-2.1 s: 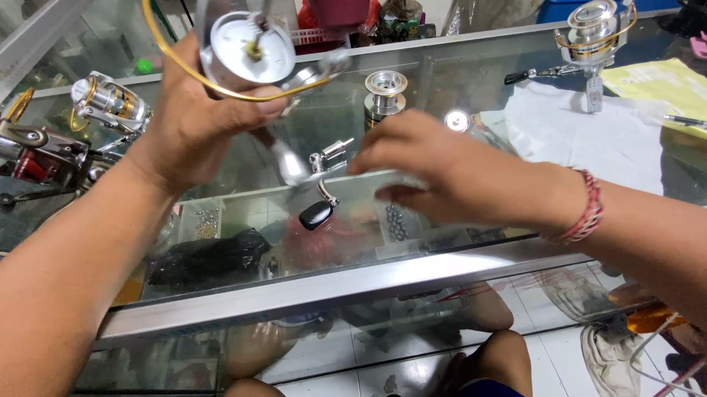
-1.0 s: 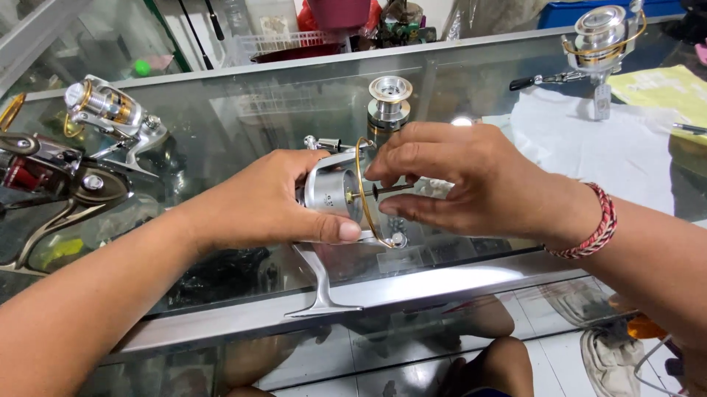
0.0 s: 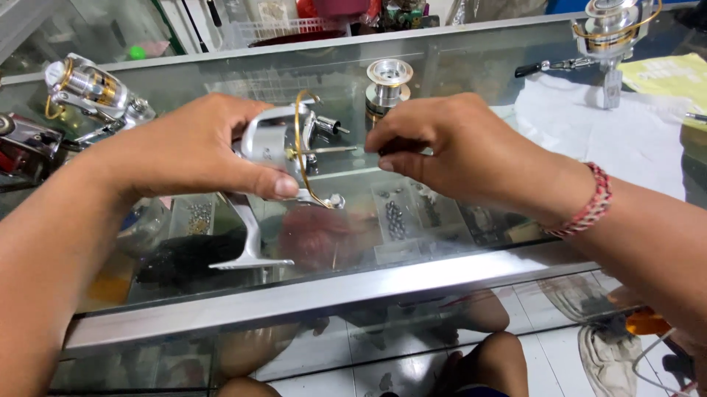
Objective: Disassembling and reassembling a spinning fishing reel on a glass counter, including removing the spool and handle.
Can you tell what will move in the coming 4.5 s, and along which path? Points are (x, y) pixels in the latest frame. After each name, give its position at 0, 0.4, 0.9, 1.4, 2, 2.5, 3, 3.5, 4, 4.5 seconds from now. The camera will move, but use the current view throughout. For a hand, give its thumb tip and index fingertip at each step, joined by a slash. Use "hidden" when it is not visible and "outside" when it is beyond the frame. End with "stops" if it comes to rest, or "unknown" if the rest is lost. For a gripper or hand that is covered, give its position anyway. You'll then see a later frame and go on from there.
silver spinning reel body with gold bail: (271, 149) (280, 166) (297, 176) (329, 191) (333, 193) (335, 191) (334, 191) (319, 187) stops
crumpled white tissue: (433, 172) (433, 172) (433, 172) (413, 167) hidden hidden hidden (480, 177) (478, 188) (473, 206)
left hand: (294, 192)/(280, 173) (297, 209)/(293, 182) (317, 220)/(322, 191) (355, 235)/(342, 203) (354, 232)/(335, 204) (359, 235)/(337, 206) (357, 232)/(338, 206) (342, 229)/(329, 207) (329, 225)/(333, 199) (335, 225)/(327, 195)
right hand: (379, 163)/(368, 149) (379, 170)/(378, 175) (440, 176)/(439, 143) (406, 173)/(394, 173) (378, 203)/(410, 209) (371, 212)/(368, 207) (368, 209)/(371, 205) (467, 214)/(465, 199) (379, 171)/(369, 159) (379, 169)/(377, 170)

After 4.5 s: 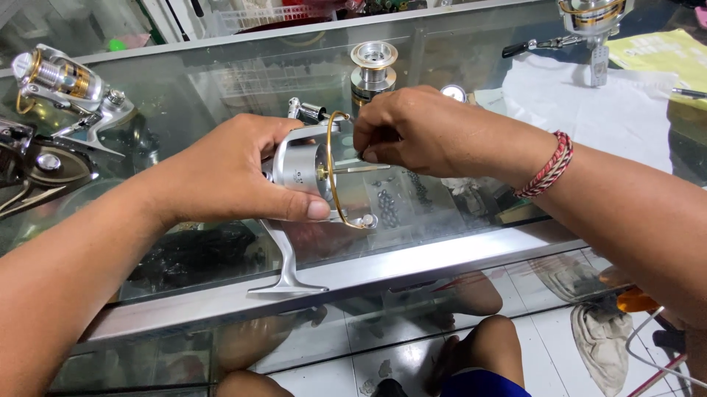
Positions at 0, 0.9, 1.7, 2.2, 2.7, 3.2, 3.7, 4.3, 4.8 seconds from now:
silver spinning reel body with gold bail: (300, 172) (296, 169) (294, 167) (294, 164) (290, 160) (292, 158) (292, 152) (294, 157) (296, 152)
left hand: (321, 214)/(313, 184) (315, 209)/(310, 183) (319, 207)/(302, 185) (317, 204)/(303, 181) (316, 200)/(304, 177) (320, 198)/(308, 179) (323, 188)/(314, 170) (322, 196)/(311, 174) (330, 187)/(311, 167)
right hand: (365, 156)/(363, 157) (375, 159)/(362, 155) (372, 165)/(370, 161) (372, 129)/(367, 123) (373, 142)/(373, 144) (372, 145)/(370, 153) (375, 150)/(364, 140) (375, 143)/(362, 147) (360, 154)/(354, 138)

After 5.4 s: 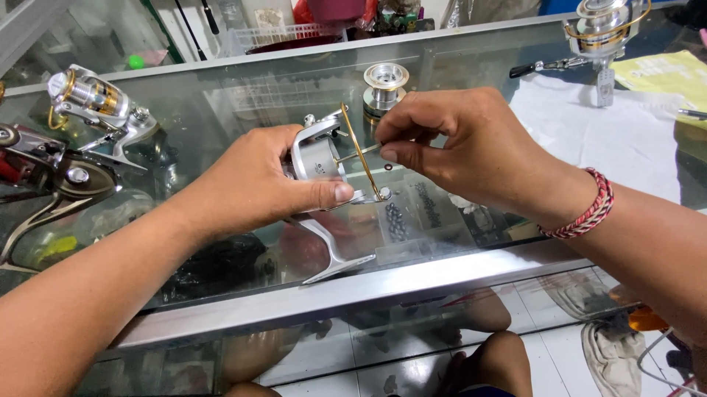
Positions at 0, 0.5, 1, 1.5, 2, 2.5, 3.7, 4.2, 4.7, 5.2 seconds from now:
silver spinning reel body with gold bail: (315, 163) (316, 168) (318, 172) (318, 171) (319, 169) (317, 169) (319, 161) (291, 151) (294, 179) (284, 176)
small dark red washer: hidden hidden hidden hidden hidden hidden hidden (339, 140) (337, 178) (324, 174)
small dark red washer: (388, 167) (388, 167) (388, 167) (394, 154) (402, 138) (394, 147) hidden (341, 139) (339, 179) (326, 175)
left hand: (350, 195)/(327, 180) (349, 199)/(329, 183) (350, 206)/(334, 188) (350, 203)/(331, 189) (352, 202)/(338, 183) (349, 202)/(330, 185) (354, 191)/(336, 170) (324, 191)/(324, 152) (305, 222)/(329, 187) (289, 215)/(319, 182)
right hand: (377, 152)/(385, 148) (376, 164)/(375, 151) (405, 156)/(391, 151) (398, 169)/(408, 172) (400, 141)/(410, 137) (395, 150)/(387, 148) (378, 150)/(381, 140) (460, 41)/(457, 33) (415, 116)/(406, 107) (430, 83)/(418, 77)

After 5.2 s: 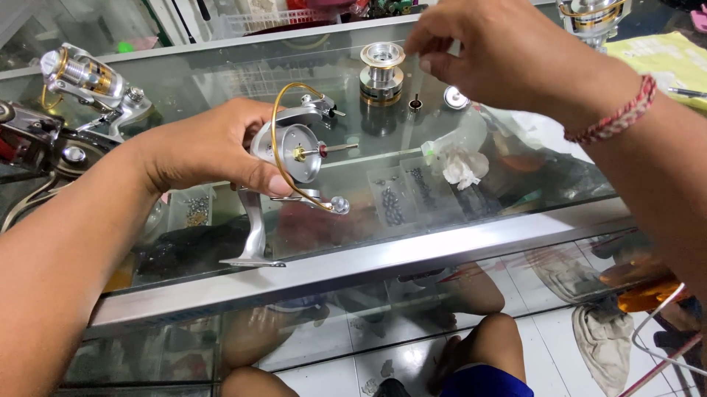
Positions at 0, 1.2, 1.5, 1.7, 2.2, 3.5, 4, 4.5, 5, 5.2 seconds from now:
silver spinning reel body with gold bail: (282, 152) (301, 132) (298, 127) (301, 126) (304, 131) (294, 137) (288, 135) (267, 94) (286, 134) (285, 132)
silver and gold spool: (381, 73) (381, 72) (383, 42) (390, 34) (369, 75) (337, 120) (331, 117) (314, 62) (335, 119) (334, 119)
small dark red washer: (321, 150) (343, 119) (340, 108) (344, 104) hidden hidden hidden hidden hidden hidden
small dark red washer: (324, 150) (345, 118) (343, 107) (347, 103) hidden hidden hidden hidden hidden hidden
left hand: (287, 189)/(316, 159) (332, 163)/(317, 132) (332, 152)/(313, 130) (338, 149)/(319, 126) (341, 148)/(317, 140) (324, 174)/(312, 137) (322, 171)/(312, 132) (306, 127)/(296, 77) (320, 166)/(306, 135) (316, 162)/(315, 130)
right hand: (424, 60)/(413, 54) (378, 84)/(368, 39) (390, 26)/outside outside (384, 31)/(340, 36) (386, 148)/(353, 75) (375, 143)/(346, 71) (409, 47)/(362, 49) (414, 72)/(417, 72) (462, 90)/(435, 64)

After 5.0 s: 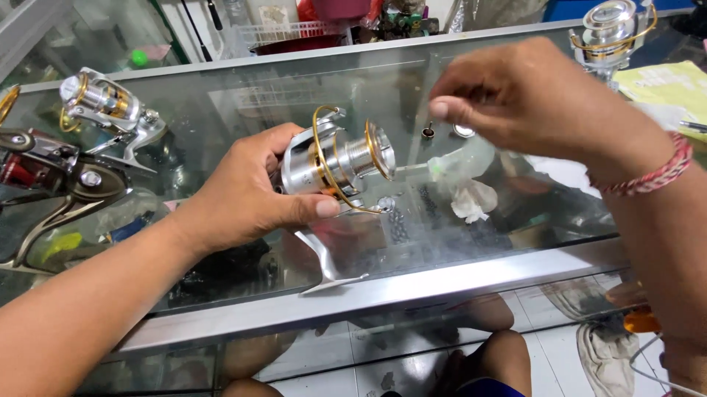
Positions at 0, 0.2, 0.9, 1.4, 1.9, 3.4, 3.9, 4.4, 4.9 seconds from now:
round silver drag knob: (464, 130) (464, 130) (396, 130) (392, 132) (395, 138) (392, 144) stops
right hand: (431, 113)/(433, 111) (476, 125)/(450, 97) (393, 137)/(380, 116) (390, 149)/(408, 141) (402, 166)/(414, 149) (405, 141)/(399, 132) (414, 136)/(406, 129) (395, 124)/(421, 170) (398, 131)/(415, 172)

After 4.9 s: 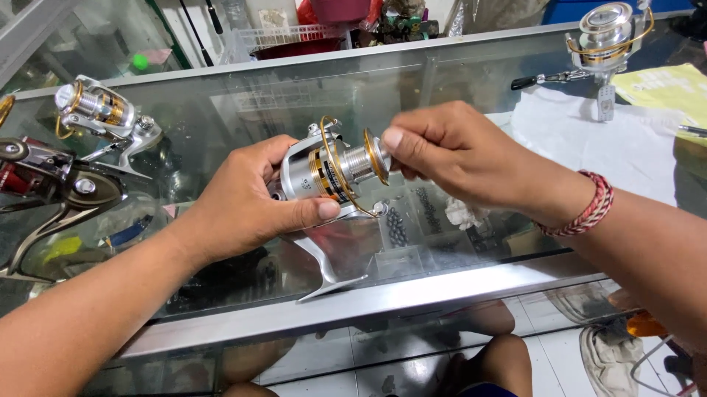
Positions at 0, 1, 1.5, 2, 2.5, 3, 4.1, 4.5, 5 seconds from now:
silver spinning reel body with gold bail: (303, 176) (304, 176) (305, 176) (305, 177) (307, 177) (305, 177) (300, 186) (303, 193) (299, 62)
silver and gold spool: (350, 164) (352, 164) (353, 164) (354, 164) (356, 166) (354, 165) (352, 175) (356, 181) (329, 9)
round silver drag knob: (381, 152) (383, 153) (383, 154) (385, 152) (386, 157) (385, 155) (388, 167) (393, 173) hidden
left hand: (334, 210)/(321, 179) (336, 210)/(320, 180) (336, 210)/(322, 179) (337, 211)/(321, 180) (337, 212)/(319, 181) (335, 211)/(324, 178) (321, 210)/(331, 191) (324, 221)/(335, 194) (353, 85)/(317, 33)
right hand: (384, 139)/(403, 179) (388, 138)/(405, 172) (386, 149)/(411, 172) (389, 137)/(403, 165) (388, 144)/(399, 188) (401, 144)/(381, 142) (412, 161)/(398, 153) (404, 161)/(398, 154) (505, 179)/(420, 166)

